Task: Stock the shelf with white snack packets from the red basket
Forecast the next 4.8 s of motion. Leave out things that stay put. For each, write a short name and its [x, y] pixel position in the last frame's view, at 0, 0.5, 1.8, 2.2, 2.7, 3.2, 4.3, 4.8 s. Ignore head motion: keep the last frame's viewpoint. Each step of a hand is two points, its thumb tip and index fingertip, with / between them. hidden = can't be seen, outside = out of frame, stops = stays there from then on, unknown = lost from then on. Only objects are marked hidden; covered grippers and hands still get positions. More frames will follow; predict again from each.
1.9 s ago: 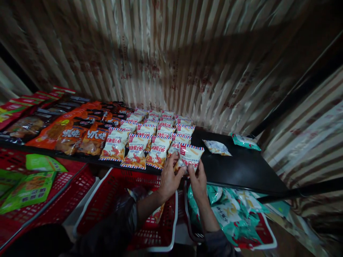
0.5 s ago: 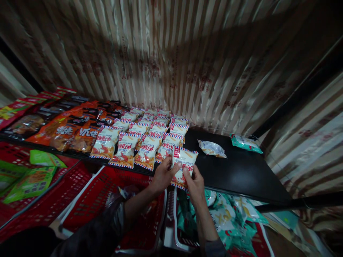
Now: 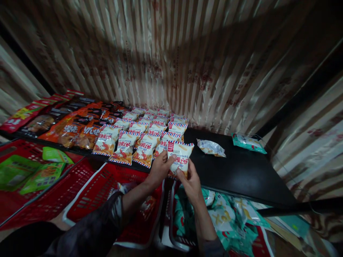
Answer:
white shrimp snack packet: [178, 158] [177, 160] [181, 159] [182, 160] [184, 161] [185, 164] [185, 170] [187, 156]
left hand: [179, 156]/[175, 157] [179, 150]/[177, 152] [181, 155]/[178, 152] [183, 156]/[179, 152] [183, 158]/[182, 155] unknown
right hand: [179, 169]/[185, 157] [180, 167]/[182, 159] [182, 169]/[187, 161] [186, 165]/[189, 159] [185, 165]/[192, 158] [188, 162]/[193, 159] [192, 161]/[192, 161] [190, 162]/[192, 158]

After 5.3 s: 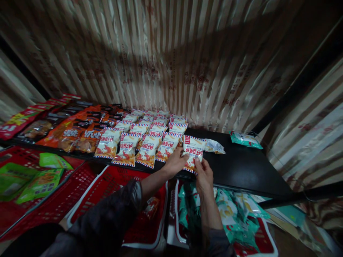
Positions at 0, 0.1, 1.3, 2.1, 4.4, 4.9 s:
white shrimp snack packet: [192, 153] [192, 153] [194, 150] [209, 146] [191, 127] [191, 127]
left hand: [188, 155]/[187, 152] [188, 155]/[187, 152] [189, 154]/[186, 147] [201, 152]/[200, 147] unknown
right hand: [196, 158]/[196, 156] [195, 159]/[196, 156] [194, 159]/[196, 152] [210, 153]/[211, 152] [195, 131]/[196, 126] [196, 133]/[197, 127]

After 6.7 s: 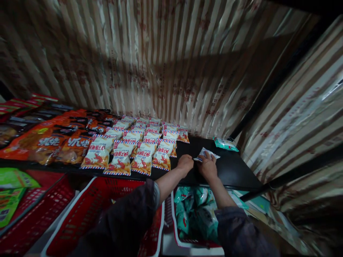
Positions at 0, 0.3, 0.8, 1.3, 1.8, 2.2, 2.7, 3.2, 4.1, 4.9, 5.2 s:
white shrimp snack packet: [207, 156] [192, 168] [191, 161] [196, 163] [200, 158] [197, 157] [198, 158] [201, 160] [200, 167] [199, 168] [201, 166]
right hand: [198, 162]/[196, 157] [185, 179]/[185, 169] [199, 167]/[199, 159] [204, 170]/[202, 160] [205, 168]/[204, 164] [201, 167]/[200, 166] [204, 169]/[203, 166] [207, 170]/[207, 165] [216, 169]/[217, 168] [221, 166]/[216, 164] [215, 167]/[209, 166]

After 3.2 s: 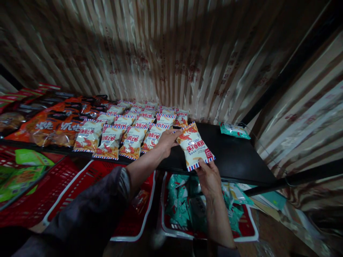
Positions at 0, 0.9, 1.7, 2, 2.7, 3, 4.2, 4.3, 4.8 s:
white shrimp snack packet: [193, 146] [192, 155] [191, 156] [194, 154] [198, 157] [197, 156] [202, 142] [200, 142] [190, 136]
left hand: [184, 131]/[182, 132] [179, 147]/[176, 150] [182, 162]/[182, 159] [187, 161]/[184, 157] [190, 160]/[187, 157] [190, 160]/[189, 158] [202, 148]/[198, 140] [202, 143]/[196, 139] [188, 134]/[186, 134]
right hand: [199, 158]/[202, 153] [211, 157]/[213, 157] [217, 155]/[213, 152] [208, 155]/[204, 154] [206, 155]/[205, 153] [205, 155]/[204, 153] [205, 158]/[207, 149] [202, 161]/[202, 150] [208, 156]/[209, 154]

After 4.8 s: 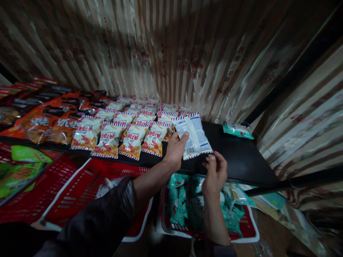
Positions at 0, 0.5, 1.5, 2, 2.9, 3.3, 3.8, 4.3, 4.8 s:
white shrimp snack packet: [193, 136] [194, 142] [194, 140] [180, 142] [193, 148] [193, 132] [190, 124] [184, 124] [181, 124]
left hand: [190, 132]/[189, 133] [187, 134]/[188, 135] [181, 132]/[178, 131] [178, 130]/[177, 133] [184, 153]/[177, 141] [184, 151]/[184, 137] [185, 145]/[184, 132] [186, 146]/[183, 132] [182, 152]/[183, 138]
right hand: [211, 157]/[212, 153] [206, 157]/[208, 156] [204, 159]/[204, 156] [181, 166]/[173, 156] [202, 158]/[209, 151] [202, 140]/[204, 135] [199, 131]/[199, 126] [193, 129]/[192, 125] [190, 127]/[191, 123]

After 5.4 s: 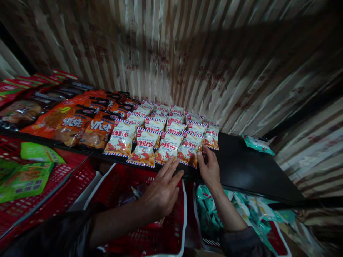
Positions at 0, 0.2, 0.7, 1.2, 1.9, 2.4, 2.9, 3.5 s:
left hand: [174, 187]/[184, 173] [164, 187]/[173, 172] [166, 180]/[173, 168] [166, 181]/[174, 169] [190, 166]/[189, 149] [196, 157]/[191, 141] stops
right hand: [198, 153]/[201, 145] [188, 157]/[198, 146] [193, 159]/[200, 148] [196, 161]/[202, 149] [205, 136]/[207, 134] [200, 135]/[201, 132] [205, 128]/[202, 126] [201, 126]/[200, 126]

